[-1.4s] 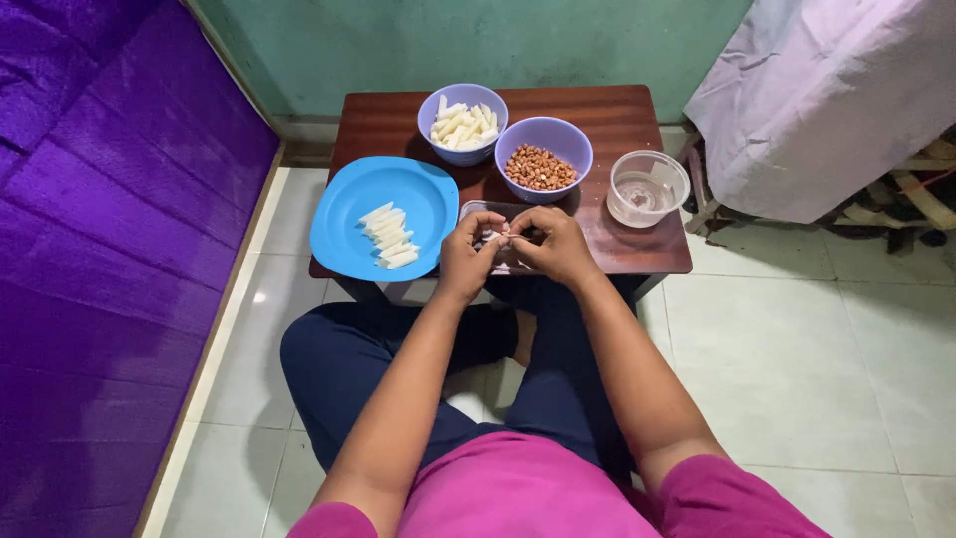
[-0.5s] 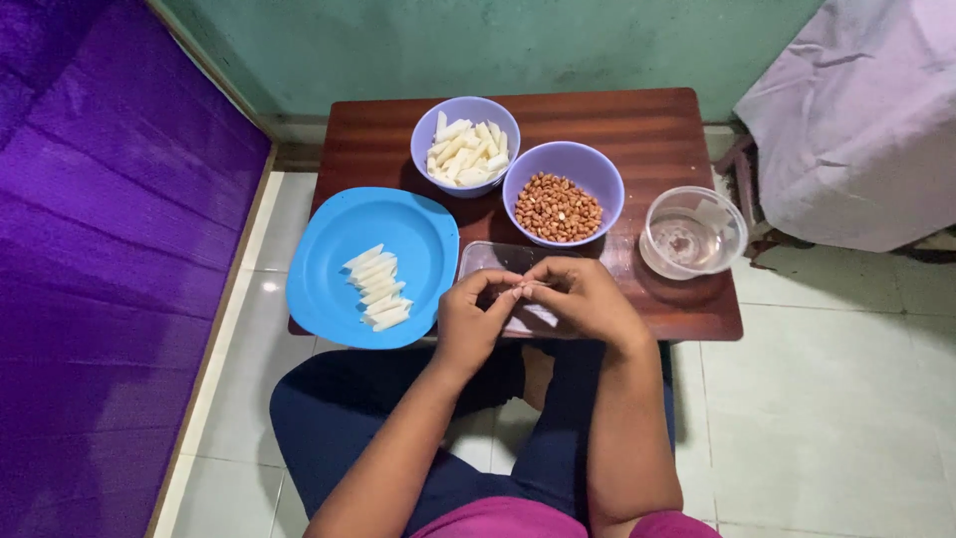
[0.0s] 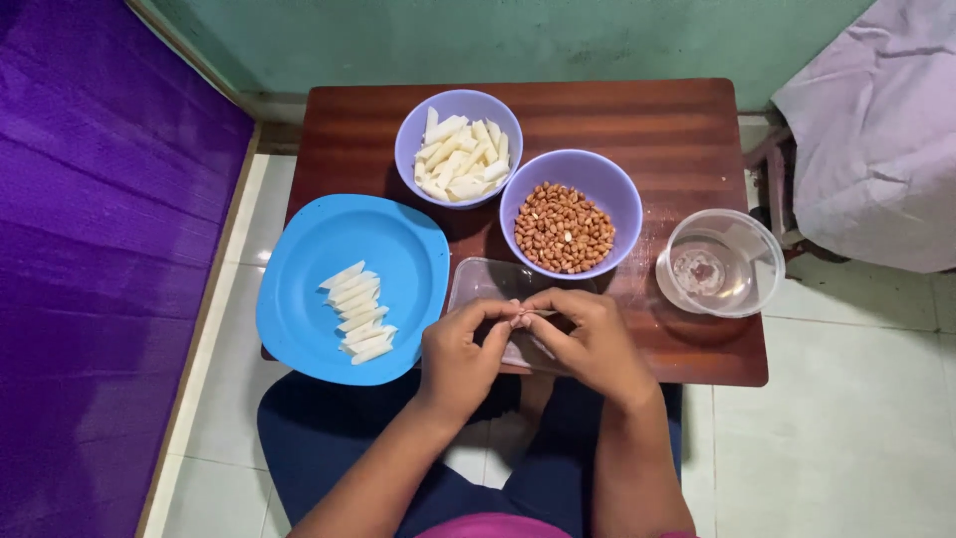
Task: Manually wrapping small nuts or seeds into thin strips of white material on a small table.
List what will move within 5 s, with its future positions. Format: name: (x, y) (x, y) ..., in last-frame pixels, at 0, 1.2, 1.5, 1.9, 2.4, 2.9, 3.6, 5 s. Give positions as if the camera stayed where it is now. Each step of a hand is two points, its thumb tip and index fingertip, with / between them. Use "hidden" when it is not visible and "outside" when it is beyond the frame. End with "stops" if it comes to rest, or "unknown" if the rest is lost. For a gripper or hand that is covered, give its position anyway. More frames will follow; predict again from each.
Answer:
small thin white wrapper: (530, 312) (522, 335) (520, 344) (523, 350) (527, 333) (528, 329) (520, 335) (507, 340)
left hand: (512, 325)/(520, 311) (503, 336)/(498, 323) (503, 338)/(493, 328) (504, 345)/(494, 335) (510, 348)/(502, 336) (522, 344)/(514, 325) (508, 342)/(500, 327) (500, 345)/(489, 338)
right hand: (527, 321)/(522, 317) (520, 340)/(525, 333) (510, 351)/(515, 337) (508, 347)/(513, 340) (511, 344)/(516, 337) (516, 335)/(522, 330) (514, 341)/(518, 337) (521, 332)/(512, 341)

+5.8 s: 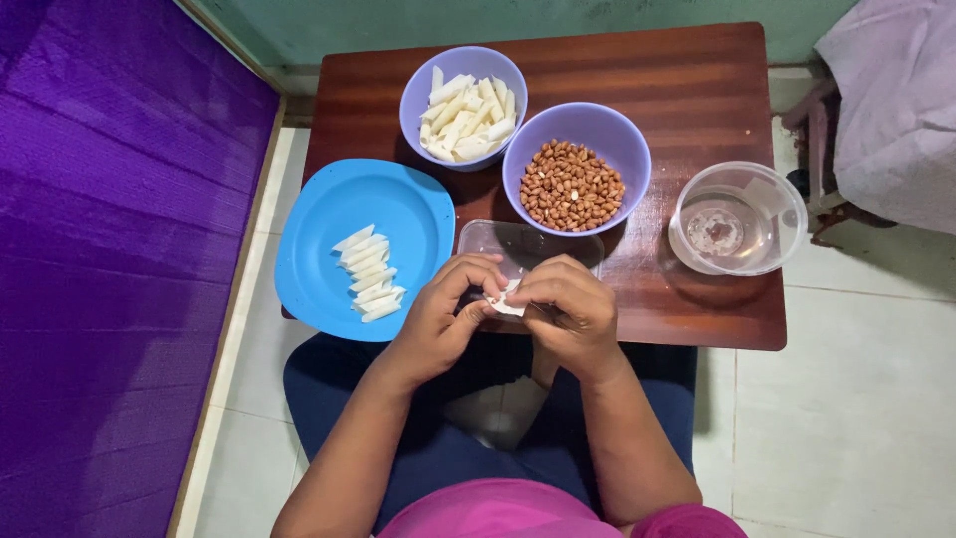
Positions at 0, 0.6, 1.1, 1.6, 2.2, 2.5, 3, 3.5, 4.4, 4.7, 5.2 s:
small thin white wrapper: (506, 300) (506, 302) (504, 303) (502, 303) (500, 293) (502, 291) (509, 288) (520, 280) (528, 273) (521, 282) (516, 291)
left hand: (499, 300)/(498, 301) (496, 299)/(501, 300) (495, 293)/(504, 294) (504, 316)/(498, 301) (494, 297)/(496, 292) (500, 295)/(503, 295) (503, 286)/(515, 295) (506, 300)/(528, 264) (522, 297)/(515, 274) (529, 307)/(514, 284) (516, 302)/(508, 289)
right hand: (515, 292)/(510, 303) (509, 294)/(511, 304) (513, 289)/(509, 298) (507, 300)/(512, 292) (505, 299)/(513, 276) (508, 297)/(514, 273) (509, 294)/(516, 271) (519, 287)/(524, 248) (520, 283)/(532, 240) (516, 292)/(530, 249) (515, 298)/(530, 254)

